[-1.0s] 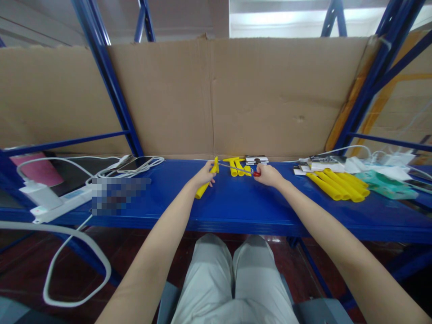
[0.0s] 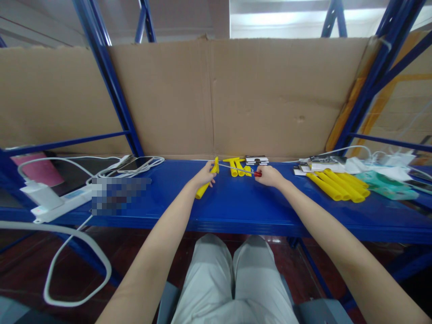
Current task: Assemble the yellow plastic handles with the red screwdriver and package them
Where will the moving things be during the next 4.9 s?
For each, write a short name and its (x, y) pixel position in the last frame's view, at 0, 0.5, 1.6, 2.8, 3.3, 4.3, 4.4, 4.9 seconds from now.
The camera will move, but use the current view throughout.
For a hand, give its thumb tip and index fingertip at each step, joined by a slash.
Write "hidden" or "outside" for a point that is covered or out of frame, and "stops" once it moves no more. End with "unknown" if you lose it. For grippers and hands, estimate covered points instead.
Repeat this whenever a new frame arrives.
red-handled screwdriver: (247, 172) (248, 176) (247, 182) stops
yellow T-shaped scraper handle: (209, 178) (208, 178) (210, 178) (207, 179) (207, 178) (207, 177) (208, 174) (250, 166)
left hand: (215, 174)/(217, 163) (215, 174)/(217, 163) (218, 174)/(218, 164) (213, 173)/(215, 162) (214, 173)/(215, 162) (215, 171)/(213, 159) (214, 167)/(213, 156) (254, 158)/(256, 153)
right hand: (258, 177)/(257, 177) (257, 181)/(259, 180) (221, 167)/(220, 164) (228, 163)/(226, 163) (268, 169)/(265, 170) (271, 170)/(268, 171) (271, 168)/(269, 170) (275, 165)/(272, 166)

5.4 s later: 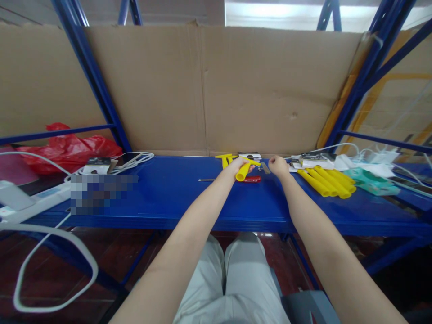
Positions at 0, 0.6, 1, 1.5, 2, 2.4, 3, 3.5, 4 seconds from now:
yellow T-shaped scraper handle: (245, 168) (199, 163) (196, 170) (208, 162) (213, 168) stops
thin metal blade: hidden hidden hidden hidden hidden (242, 156) (266, 168) stops
left hand: (249, 162)/(253, 161) (207, 159)/(209, 143) (204, 166)/(204, 150) (206, 167)/(214, 155) (217, 171)/(231, 167) (216, 170)/(228, 166) stops
right hand: (270, 163)/(266, 163) (249, 169)/(245, 173) (247, 169)/(245, 172) (249, 165)/(244, 166) (235, 165)/(236, 170) (247, 159)/(247, 163) (264, 165)/(269, 170) (265, 165)/(269, 168) (265, 166)/(273, 166)

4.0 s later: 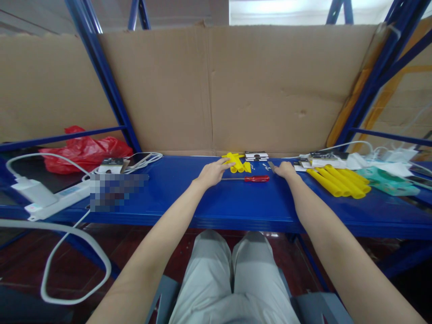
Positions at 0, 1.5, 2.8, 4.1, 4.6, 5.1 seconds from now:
left hand: (222, 170)/(234, 164) (225, 171)/(238, 166) (227, 173)/(240, 169) (216, 168)/(225, 160) stops
right hand: (272, 165)/(280, 165) (259, 158)/(258, 156) (247, 167)/(232, 163) (252, 163)/(252, 164) (249, 166)/(251, 165) (251, 167)/(247, 167)

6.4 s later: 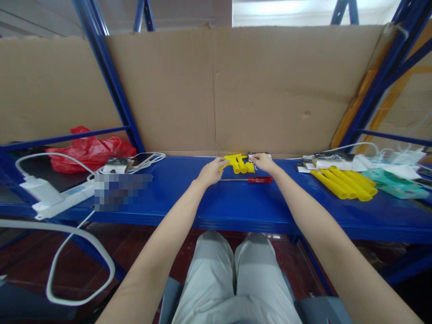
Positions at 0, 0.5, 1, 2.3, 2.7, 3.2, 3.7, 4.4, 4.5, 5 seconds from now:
yellow T-shaped scraper handle: (224, 165) (227, 164) (237, 159) (221, 157) (225, 156) (229, 162) stops
left hand: (221, 170)/(229, 162) (222, 170)/(231, 159) (226, 170)/(229, 158) (222, 161)/(220, 154) (226, 160)/(223, 158) (231, 169)/(230, 163) (234, 172)/(232, 166) (232, 171)/(231, 166) (233, 170)/(231, 166) (234, 169)/(236, 165)
right hand: (250, 158)/(248, 162) (236, 162)/(235, 168) (258, 151)/(257, 154) (285, 157)/(280, 156) (277, 162)/(271, 161) (276, 162)/(271, 162) (276, 163)/(270, 163) stops

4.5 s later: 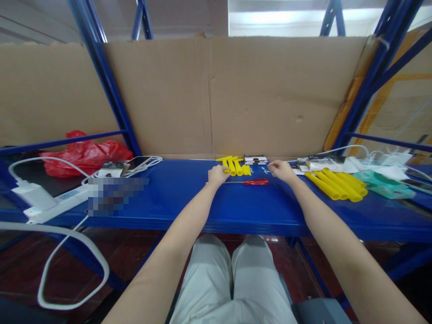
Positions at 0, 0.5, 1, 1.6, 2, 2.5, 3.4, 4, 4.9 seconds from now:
yellow scraper with blade: hidden hidden hidden hidden hidden hidden (341, 184) (337, 182) (331, 143)
right hand: (271, 166)/(266, 167) (269, 166)/(265, 168) (270, 167)/(265, 168) (270, 167)/(265, 169) (270, 168)/(265, 169) (270, 168)/(265, 169) (306, 162)/(313, 160) (305, 167)/(316, 167) (311, 154)/(319, 143)

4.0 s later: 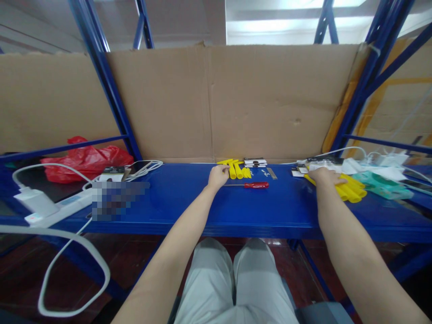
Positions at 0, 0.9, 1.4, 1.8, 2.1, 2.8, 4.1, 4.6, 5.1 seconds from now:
yellow scraper with blade: (337, 184) (329, 145) (279, 143) (254, 160) (251, 160) (248, 164) (239, 166) stops
black and white packaging card: hidden (332, 136) (287, 142) (255, 151) (248, 153) (248, 158) (240, 160) (237, 160) (235, 161)
left hand: (226, 169)/(231, 168) (226, 170)/(232, 168) (231, 165)/(231, 155) (242, 166)/(242, 159) (240, 165)/(241, 166) (251, 170)/(253, 165) (229, 154)/(235, 159) (222, 153)/(228, 154) (213, 150)/(228, 149)
right hand: (305, 169)/(315, 169) (310, 156)/(318, 146) (275, 156)/(272, 145) (257, 168)/(249, 162) (256, 168)/(250, 161) (252, 169)/(250, 167) (243, 172)/(243, 160) (249, 162)/(249, 172) (249, 163)/(250, 170)

